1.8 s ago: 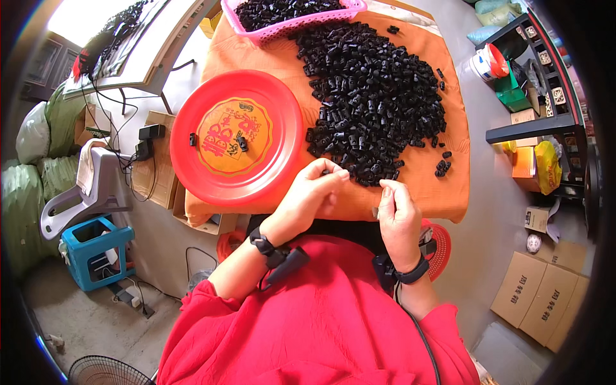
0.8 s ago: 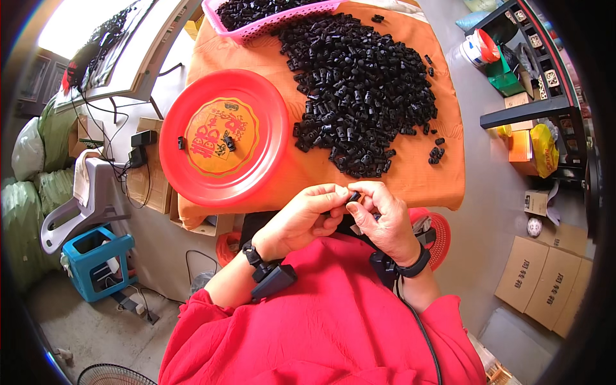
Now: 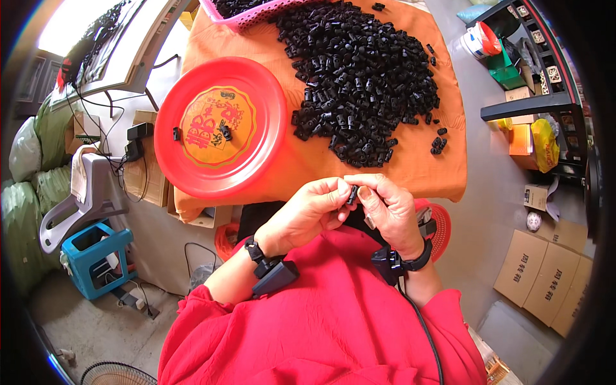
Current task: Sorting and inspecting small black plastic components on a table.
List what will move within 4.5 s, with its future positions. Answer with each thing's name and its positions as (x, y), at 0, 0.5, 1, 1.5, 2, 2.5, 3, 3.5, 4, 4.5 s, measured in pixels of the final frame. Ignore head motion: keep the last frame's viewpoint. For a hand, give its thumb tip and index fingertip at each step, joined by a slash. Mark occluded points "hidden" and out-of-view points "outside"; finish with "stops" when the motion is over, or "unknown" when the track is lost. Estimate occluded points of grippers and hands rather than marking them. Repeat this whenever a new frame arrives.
small metal blade tool: (370, 222) (363, 225) (358, 207) (350, 203) (350, 204) (348, 203) (382, 188) (356, 211) (356, 221) (351, 208)
small black plastic component: (352, 194) (349, 195) (349, 193) (350, 192) (350, 191) (347, 192) (338, 200) (345, 198) stops
left hand: (346, 186)/(345, 197) (342, 188)/(349, 194) (343, 186)/(350, 193) (340, 186)/(350, 192) (340, 185)/(348, 192) (338, 185)/(341, 194) (334, 194)/(339, 200) (340, 193)/(344, 198) stops
right hand: (361, 191)/(350, 180) (356, 191)/(350, 188) (364, 178)/(361, 168) (359, 178)/(359, 163) (360, 177)/(359, 164) (358, 179)/(359, 165) (394, 161)/(393, 153) (362, 185)/(360, 172) (351, 194)/(353, 195) (358, 182)/(361, 183)

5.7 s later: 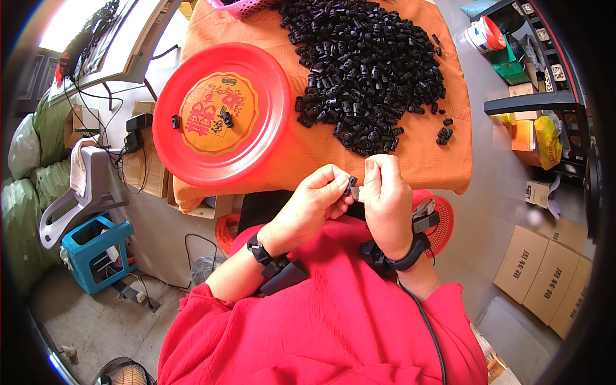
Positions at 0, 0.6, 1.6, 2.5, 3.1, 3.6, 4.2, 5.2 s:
small metal blade tool: (356, 193) (354, 208) (365, 194) (370, 193) (374, 202) (372, 206) (371, 212) (357, 190)
small black plastic component: hidden hidden hidden (333, 129) (358, 169) (357, 176) stops
left hand: (344, 176)/(348, 185) (342, 176)/(346, 184) (245, 122)/(243, 109) (337, 138)/(329, 132) (351, 164)/(362, 171) (350, 166)/(361, 180) (352, 172)/(362, 183) (347, 171)/(355, 183)
right hand: (369, 166)/(372, 165) (352, 178)/(355, 179) (366, 166)/(365, 168) (373, 166)/(372, 166) (372, 170)/(366, 160) (368, 174)/(363, 171) (364, 183)/(360, 171) (363, 167)/(364, 155)

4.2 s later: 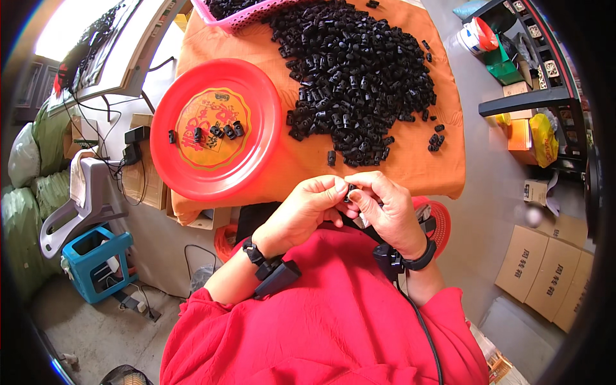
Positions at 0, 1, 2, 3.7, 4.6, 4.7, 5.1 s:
small metal blade tool: (362, 221) (348, 200) (372, 185) (345, 207) (344, 219) stops
small black plastic component: (349, 193) (346, 190) (341, 200) hidden (339, 191) (339, 191) (334, 202)
left hand: (342, 183)/(354, 193) (338, 181)/(347, 193) (337, 191)/(343, 200) unknown
right hand: (355, 193)/(350, 182) (353, 178)/(354, 166) (377, 164)/(376, 155) (352, 184)/(351, 178) (344, 189)/(348, 185) (341, 191)/(346, 189) (344, 191)/(347, 194)

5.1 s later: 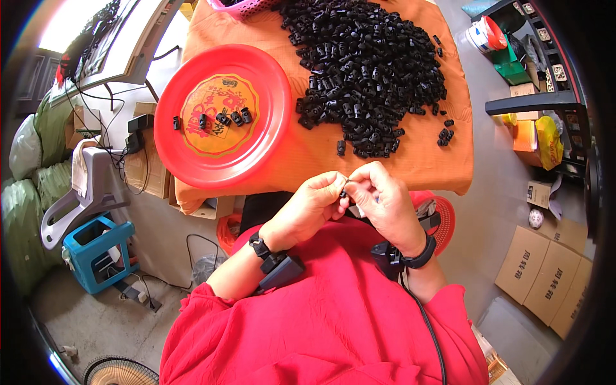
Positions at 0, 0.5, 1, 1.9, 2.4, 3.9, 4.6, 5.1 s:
small metal blade tool: (356, 211) (379, 195) (381, 196) (374, 211) (364, 210) (364, 207) (357, 196) (361, 188)
small black plastic component: (343, 193) (328, 164) hidden hidden hidden hidden hidden hidden
small black plastic component: (342, 147) (342, 147) (338, 151) (353, 177) (354, 180) (353, 186) (356, 185) (354, 191)
left hand: (341, 178)/(347, 190) (325, 148)/(338, 157) (345, 155)/(332, 147) (346, 172)/(365, 173) (349, 176)/(359, 180) (347, 176)/(357, 185) (350, 178)/(358, 182) (349, 180)/(358, 184)
right hand: (353, 182)/(356, 186) (379, 167)/(378, 171) (381, 168)/(380, 172) (373, 178)/(371, 166) (362, 183)/(361, 175) (366, 176)/(365, 177) (368, 169)/(370, 166) (377, 165)/(377, 161)

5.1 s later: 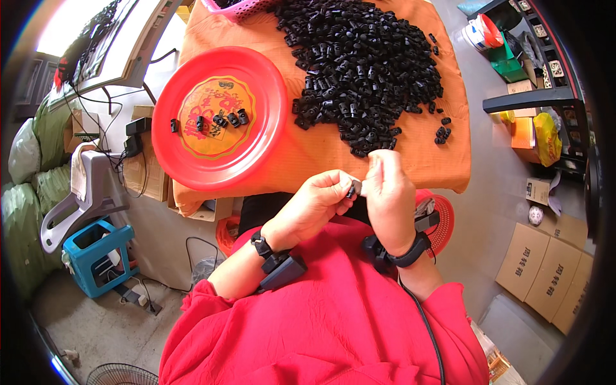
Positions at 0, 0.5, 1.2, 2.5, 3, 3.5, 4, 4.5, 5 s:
small metal blade tool: (358, 187) (361, 201) (390, 189) (375, 194) (378, 196) (376, 201) (371, 202) (366, 210) (363, 207)
small black plastic component: (351, 191) (349, 186) (331, 168) hidden hidden hidden hidden hidden hidden
left hand: (346, 180)/(355, 183) (343, 180)/(353, 184) (335, 143)/(348, 157) (351, 142)/(363, 160) (354, 157)/(365, 170) (350, 156)/(365, 166) (347, 156)/(363, 154) (346, 159)/(351, 168) (349, 157)/(357, 165)
right hand: (374, 163)/(374, 160) (365, 171)/(367, 169) (390, 160)/(388, 165) (368, 166)/(366, 148) (371, 164)/(368, 164) (370, 172)/(367, 161) (370, 176)/(375, 162) (360, 184)/(363, 154) (358, 182)/(362, 156)

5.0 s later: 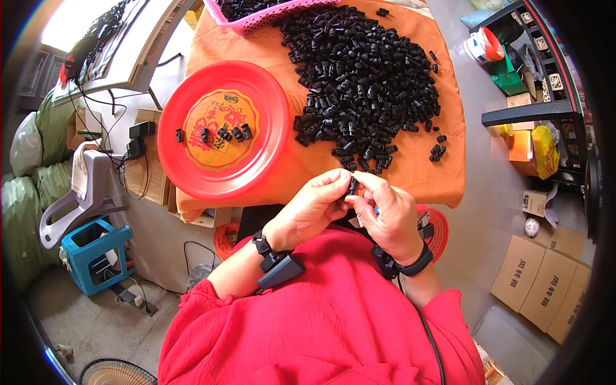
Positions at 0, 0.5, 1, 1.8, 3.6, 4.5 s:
small metal blade tool: (357, 221) (353, 219) (362, 204) (354, 200) stops
left hand: (346, 174)/(353, 181) (344, 174)/(353, 183) (345, 175)/(353, 184) (348, 181)/(353, 189) (346, 185)/(348, 194) (344, 186)/(348, 193)
right hand: (354, 197)/(358, 174) (350, 195)/(357, 174) (368, 175)/(367, 163) (363, 174)/(364, 163) (362, 178)/(363, 173) (361, 178)/(362, 174)

